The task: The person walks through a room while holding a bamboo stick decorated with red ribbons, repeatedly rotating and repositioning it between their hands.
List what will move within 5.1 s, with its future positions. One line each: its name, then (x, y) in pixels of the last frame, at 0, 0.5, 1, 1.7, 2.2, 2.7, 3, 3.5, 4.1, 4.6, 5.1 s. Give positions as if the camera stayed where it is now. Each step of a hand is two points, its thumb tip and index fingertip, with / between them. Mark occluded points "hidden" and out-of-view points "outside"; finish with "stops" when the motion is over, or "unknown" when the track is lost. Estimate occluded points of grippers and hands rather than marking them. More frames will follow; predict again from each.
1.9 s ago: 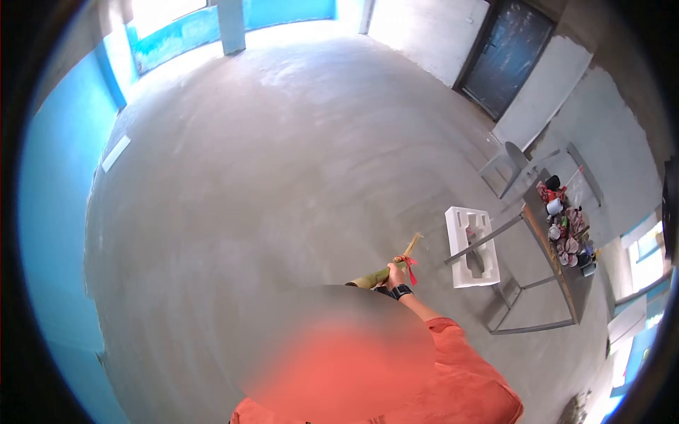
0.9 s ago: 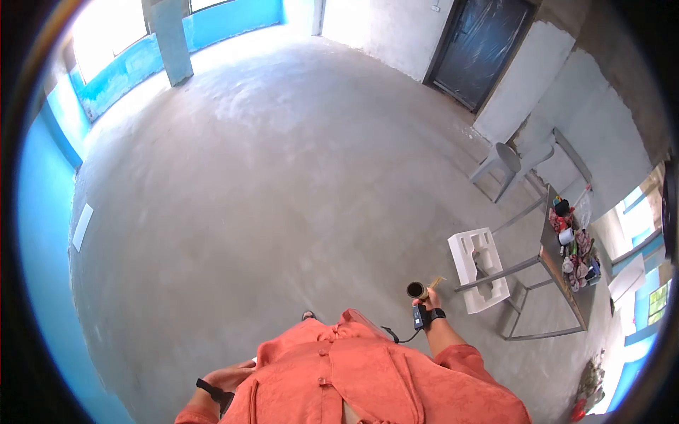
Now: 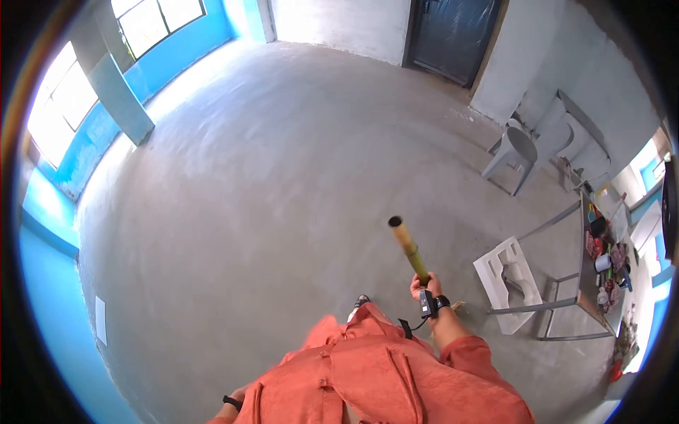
bamboo-handled broom with red ribbons: (420, 272) (426, 197) (404, 149) (385, 65) (356, 43) (359, 27) (365, 31) (354, 35) (344, 13) (359, 21) (344, 33)
left hand: (249, 367)/(261, 369) (272, 276)/(279, 274) (324, 124)/(328, 113) (382, 56)/(381, 52) (360, 18)/(357, 19) (371, 23)/(370, 18) (367, 31)/(366, 27) (356, 24)/(354, 21) (344, 14)/(342, 12) (368, 5)/(367, 4) (346, 27)/(344, 25)
right hand: (426, 271)/(422, 272) (428, 194)/(425, 192) (405, 142)/(407, 143) (384, 80)/(383, 85) (342, 62)/(339, 65) (356, 35)/(352, 37) (362, 38)/(359, 41) (349, 48)/(349, 51) (358, 40)/(357, 43) (356, 36)/(356, 39) (342, 43)/(343, 46)

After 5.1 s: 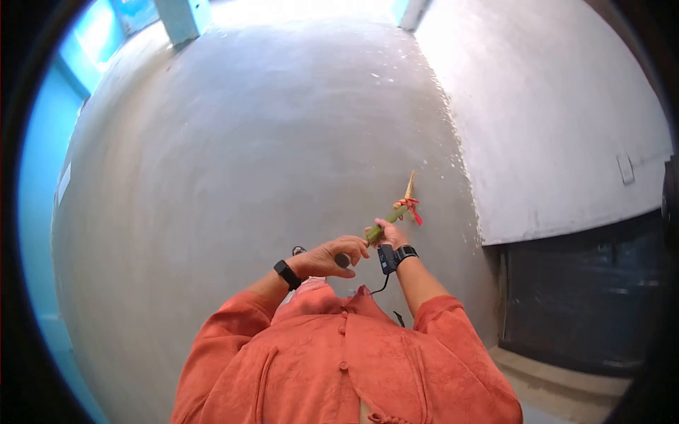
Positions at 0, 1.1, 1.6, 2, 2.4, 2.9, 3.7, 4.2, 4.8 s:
bamboo-handled broom with red ribbons: (379, 230) (212, 189) (284, 111) (222, 128) (188, 112) (242, 62) (265, 27) (218, 15) (222, 4)
left hand: (351, 275)/(348, 265) (220, 236)/(203, 232) (259, 130)/(253, 125) (198, 127)/(189, 120) (215, 71)/(206, 66) (205, 59)/(203, 60) (241, 14)/(243, 12) outside outside
right hand: (377, 216)/(374, 222) (217, 198)/(221, 202) (288, 122)/(290, 127) (227, 148)/(231, 156) (192, 142)/(195, 147) (251, 79)/(251, 83) (266, 45)/(264, 49) (211, 39)/(213, 43) (224, 19)/(224, 22)

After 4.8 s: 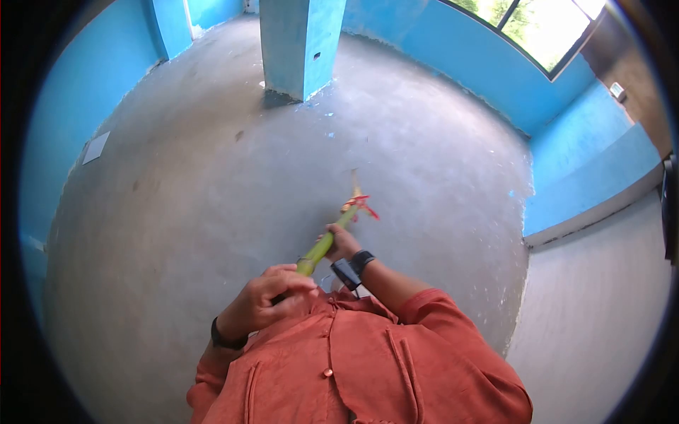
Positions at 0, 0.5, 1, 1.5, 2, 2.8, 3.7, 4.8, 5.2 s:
bamboo-handled broom with red ribbons: (328, 240) (379, 174) (379, 125) (302, 140) (296, 140) (285, 174) (267, 257) (231, 184) (249, 129)
left hand: (300, 301)/(312, 292) (346, 187)/(339, 173) (371, 127)/(363, 121) (307, 133)/(294, 128) (322, 138)/(316, 129) (254, 178)/(252, 179) (244, 309)/(242, 312) (225, 186)/(220, 187) (234, 141)/(228, 139)
right hand: (325, 226)/(323, 232) (378, 174)/(377, 181) (376, 131)/(376, 137) (291, 159)/(296, 170) (285, 155)/(290, 163) (282, 190)/(292, 202) (269, 266)/(278, 271) (231, 212)/(238, 215) (250, 143)/(256, 146)

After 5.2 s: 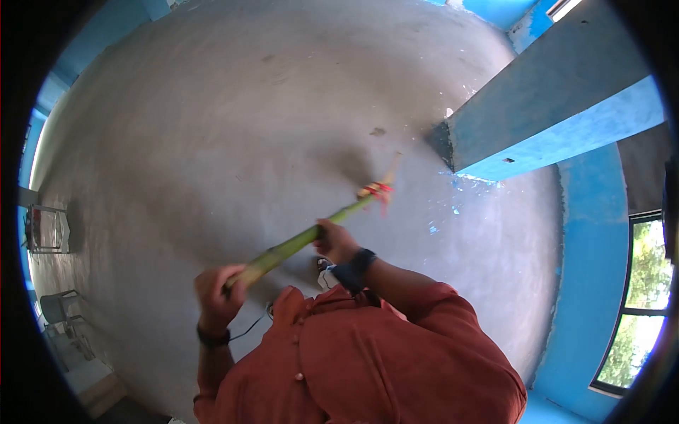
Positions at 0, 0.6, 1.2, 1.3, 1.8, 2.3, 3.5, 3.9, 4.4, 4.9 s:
bamboo-handled broom with red ribbons: (315, 232) (429, 227) (229, 218) (210, 213) (197, 240) (134, 210) (226, 122) (168, 103) (227, 84) (330, 60)
left hand: (245, 281)/(243, 269) (302, 270)/(300, 260) (210, 314)/(196, 290) (181, 340)/(170, 312) (132, 268)/(131, 263) (139, 278)/(133, 272) (163, 126)/(161, 118) (164, 110)/(158, 98) (168, 94)/(166, 90) (285, 44)/(289, 40)
right hand: (321, 219)/(321, 229) (411, 218)/(408, 223) (246, 204)/(234, 217) (239, 198)/(230, 213) (229, 228)/(229, 236) (158, 195)/(159, 203) (243, 136)/(239, 146) (177, 121)/(178, 127) (248, 94)/(248, 102) (347, 78)/(345, 84)

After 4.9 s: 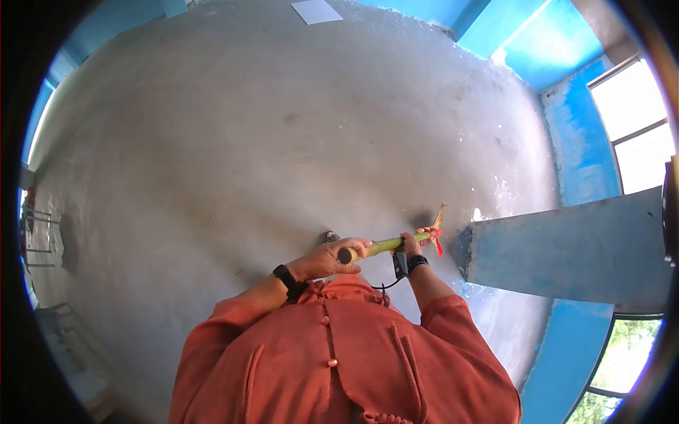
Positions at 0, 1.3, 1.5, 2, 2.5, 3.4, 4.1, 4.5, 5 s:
bamboo-handled broom with red ribbons: (397, 243) (351, 158) (349, 166) (249, 152) (261, 128) (169, 191) (181, 237) (125, 192) (192, 126)
left hand: (360, 272)/(363, 257) (320, 190)/(314, 172) (327, 187)/(322, 174) (259, 183)/(251, 174) (280, 168)/(275, 155) (198, 224)/(186, 221) (151, 293)/(141, 290) (139, 246)/(129, 247) (139, 141)/(135, 140)
right hand: (402, 232)/(397, 238) (351, 152)/(352, 159) (343, 168)/(343, 176) (255, 159)/(255, 166) (267, 130)/(270, 140) (180, 187)/(183, 192) (203, 225)/(206, 230) (138, 182)/(140, 185) (219, 128)/(221, 134)

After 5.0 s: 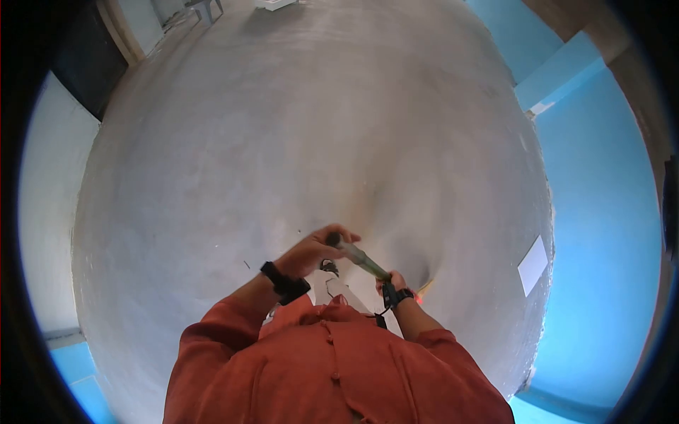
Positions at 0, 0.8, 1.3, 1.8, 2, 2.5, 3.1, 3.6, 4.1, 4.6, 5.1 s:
bamboo-handled broom with red ribbons: (378, 271) (271, 219) (224, 358) (282, 265) (266, 251) (237, 281) (203, 221) (164, 254) (177, 178) (161, 130) (205, 61)
left hand: (342, 255)/(344, 244) (269, 349)/(257, 348) (262, 393)/(248, 394) (259, 358)/(247, 361) (253, 359)/(244, 362) (277, 332)/(261, 322) (175, 312)/(166, 312) (147, 275)/(134, 264) (127, 250)/(122, 249) (161, 105)/(154, 98) (154, 64)/(149, 66)
right hand: (386, 267)/(379, 273) (277, 196)/(279, 200) (228, 343)/(230, 344) (288, 243)/(293, 247) (273, 230)/(276, 235) (236, 271)/(239, 274) (220, 211)/(221, 216) (182, 254)/(185, 258) (196, 178)/(197, 182) (170, 152)/(171, 157) (217, 79)/(216, 83)

